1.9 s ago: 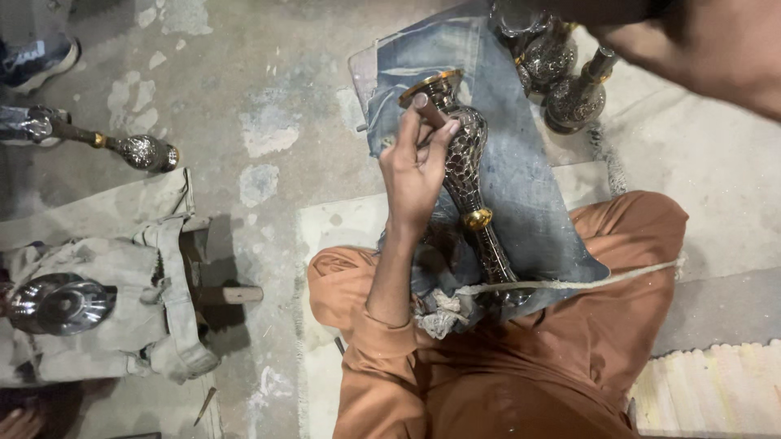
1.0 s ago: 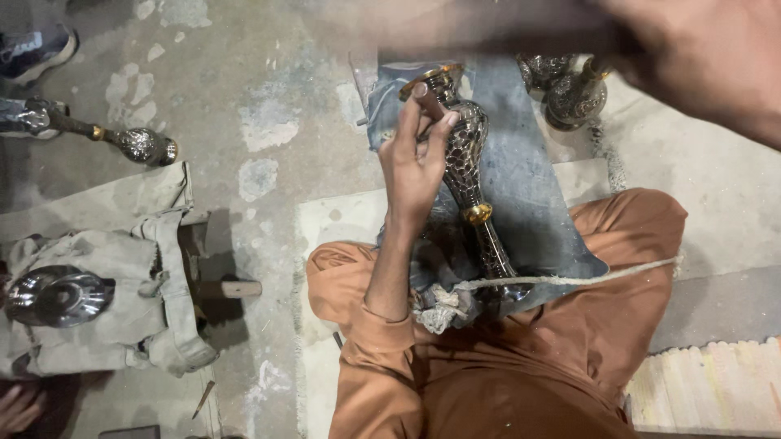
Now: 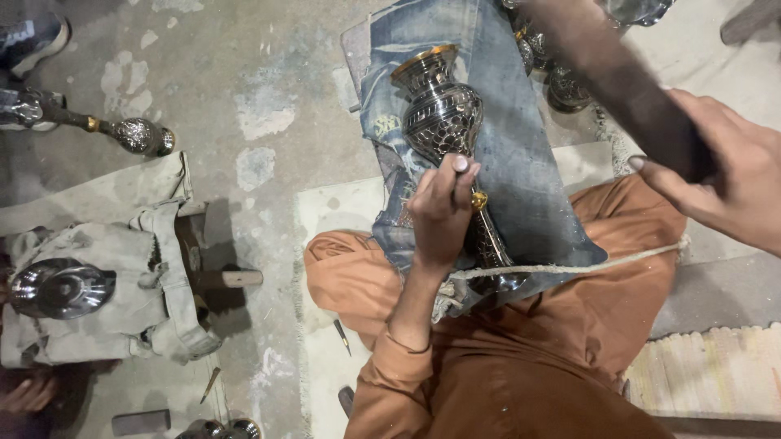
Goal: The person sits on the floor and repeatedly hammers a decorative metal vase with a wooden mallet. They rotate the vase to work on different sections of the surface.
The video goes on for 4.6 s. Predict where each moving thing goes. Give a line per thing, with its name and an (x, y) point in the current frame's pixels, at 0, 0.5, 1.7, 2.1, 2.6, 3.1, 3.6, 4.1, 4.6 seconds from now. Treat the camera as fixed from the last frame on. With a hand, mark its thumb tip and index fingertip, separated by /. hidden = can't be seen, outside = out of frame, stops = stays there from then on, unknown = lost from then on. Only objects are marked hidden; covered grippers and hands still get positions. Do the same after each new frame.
flat wooden mallet stick: (616, 79) (517, 123) (513, 134) (534, 67) (519, 108) (512, 127) (544, 59) (511, 117) (523, 102)
small wooden-handled engraving chisel: (463, 171) (451, 160) (453, 168) (456, 161) (455, 159) (455, 164) (457, 153) stops
left hand: (469, 165)/(469, 167) (461, 164)/(453, 159) (462, 168)/(462, 163) (465, 168)/(456, 153) (465, 167)/(459, 160) (464, 164)/(459, 159) (466, 163)/(459, 142) (468, 161)/(462, 147) (469, 162)/(460, 134)
right hand: (646, 165)/(662, 97) (662, 142)/(634, 95) (652, 130)/(607, 90) (620, 136)/(609, 72) (645, 123)/(615, 66) (643, 121)/(615, 71) (634, 124)/(631, 61) (637, 132)/(616, 80) (627, 132)/(623, 76)

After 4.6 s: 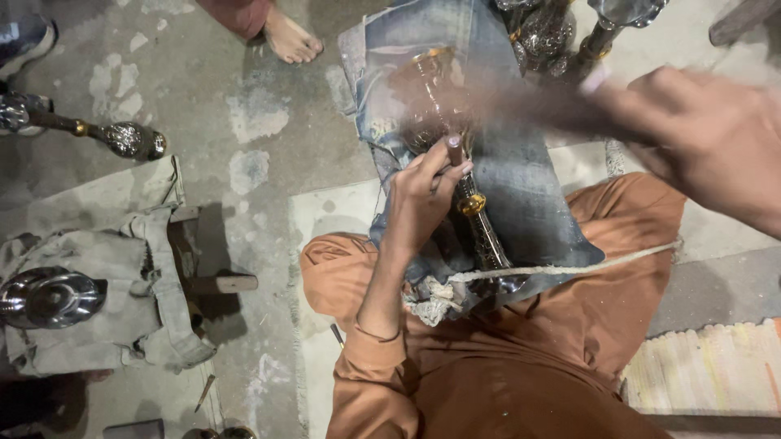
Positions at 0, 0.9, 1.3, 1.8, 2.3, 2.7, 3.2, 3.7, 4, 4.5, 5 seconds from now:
flat wooden mallet stick: (519, 104) (535, 121) (545, 118) (564, 76) (588, 79) (534, 106) (519, 111) (527, 102) (531, 82) (508, 124) (517, 97)
right hand: (621, 133)/(617, 77) (659, 151)/(640, 101) (675, 146)/(656, 97) (625, 143)/(617, 74) (632, 155)/(626, 90) (648, 144)/(618, 95) (642, 131)/(640, 74) (608, 130)/(615, 62) (605, 140)/(579, 76) (614, 141)/(597, 80) (615, 140)/(582, 81)

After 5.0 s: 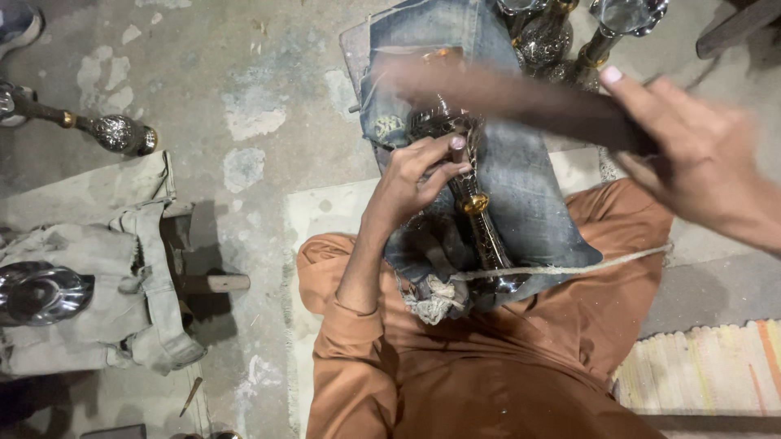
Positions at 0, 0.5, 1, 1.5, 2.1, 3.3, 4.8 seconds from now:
flat wooden mallet stick: (519, 100) (550, 56) (504, 135) (499, 127) (509, 138) (608, 139) (677, 161)
small wooden-handled engraving chisel: (459, 151) (452, 152) (447, 154) (443, 157) hidden (480, 283) (419, 171)
left hand: (461, 166)/(459, 141) (460, 167)/(457, 154) (455, 168)/(450, 153) (451, 170)/(453, 155) (449, 171)/(455, 156) (478, 289)/(499, 273) (447, 185)/(431, 166)
right hand: (613, 144)/(583, 85) (637, 132)/(631, 65) (612, 148)/(583, 86) (609, 154)/(576, 101) (626, 148)/(586, 107) (608, 216)/(619, 194) (634, 222)/(648, 185)

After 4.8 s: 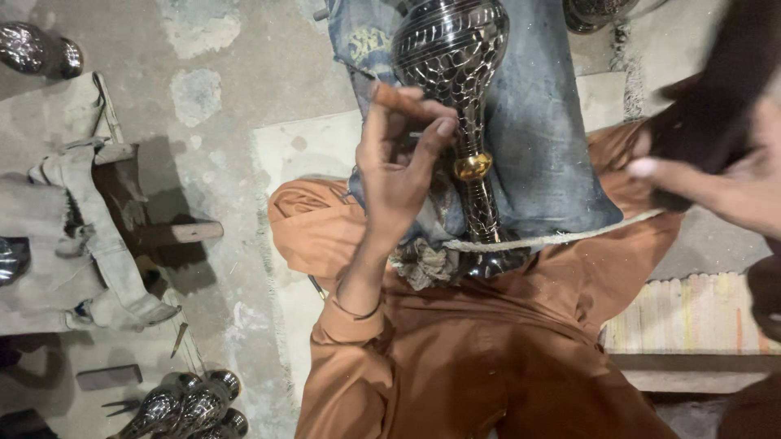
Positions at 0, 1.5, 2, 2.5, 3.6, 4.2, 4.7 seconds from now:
flat wooden mallet stick: (720, 91) (483, 46) (459, 31) (479, 57) (496, 36) (484, 54) (474, 70)
small wooden-handled engraving chisel: (409, 105) (434, 116) (428, 118) (431, 119) (397, 133) (418, 125) (415, 127)
left hand: (443, 123)/(423, 99) (452, 126)/(436, 107) (453, 125)/(419, 89) (450, 128)/(427, 96) (439, 134)/(416, 111) (445, 134)/(430, 109) (430, 131)/(422, 118)
right hand: (653, 166)/(677, 122) (603, 67)/(605, 9) (610, 62)/(596, 10) (590, 51)/outside (658, 40)/outside unknown

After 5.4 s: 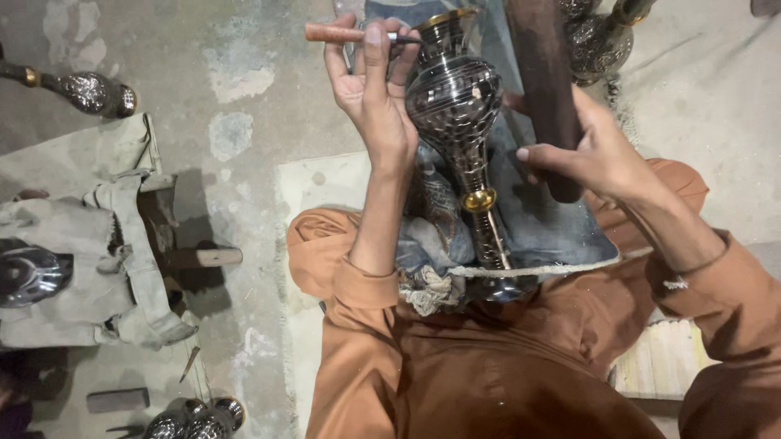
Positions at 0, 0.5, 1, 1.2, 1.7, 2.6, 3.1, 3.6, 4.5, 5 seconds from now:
flat wooden mallet stick: (545, 85) (555, 99) (574, 80) (742, 69) (558, 103) (556, 112) (578, 85) (572, 76) (562, 93) (752, 45)
small wooden-handled engraving chisel: (359, 35) (405, 100) (476, 142) (478, 140) (480, 141) (480, 146) (431, 147) (476, 139) stops
left hand: (377, 38)/(350, 12) (444, 118)/(424, 78) (480, 164)/(485, 115) (481, 163)/(482, 118) (483, 156)/(483, 113) (483, 159)/(487, 124) (455, 151)/(445, 141) (480, 158)/(477, 129) (476, 158)/(473, 139) (473, 158)/(479, 139)
right hand: (523, 154)/(521, 85) (539, 169)/(539, 125) (620, 167)/(636, 87) (659, 130)/(660, 55) (657, 125)/(648, 64) (642, 127)/(651, 55) (658, 123)/(674, 56) (663, 105)/(668, 43) (651, 126)/(637, 45) (675, 101)/(686, 70)

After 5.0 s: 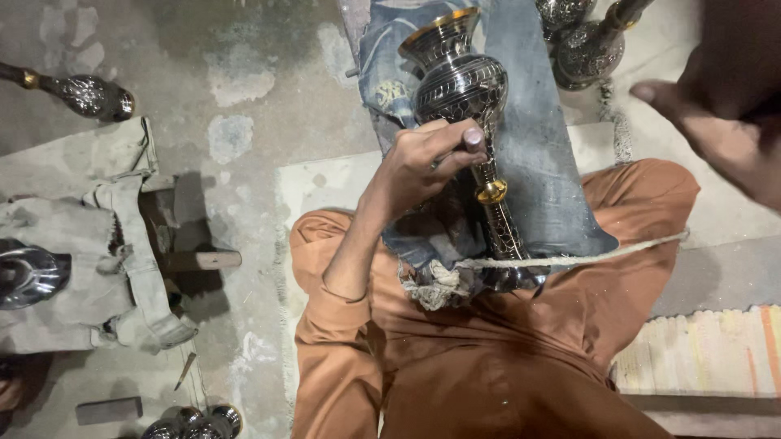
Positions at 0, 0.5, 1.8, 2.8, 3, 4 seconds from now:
flat wooden mallet stick: (738, 49) (537, 109) (557, 97) (592, 18) (523, 107) (499, 84)
small wooden-handled engraving chisel: (472, 141) (476, 147) (449, 135) stops
left hand: (474, 158)/(480, 139) (477, 159)/(488, 141) (457, 153)/(459, 144) (465, 145)/(464, 141) (463, 147)/(459, 147) (466, 140)/(460, 139)
right hand: (667, 103)/(676, 73) (671, 89)/(663, 45) (682, 80)/(651, 33) (658, 56)/(628, 17) (652, 55)/(620, 16) (605, 97)/(591, 9)

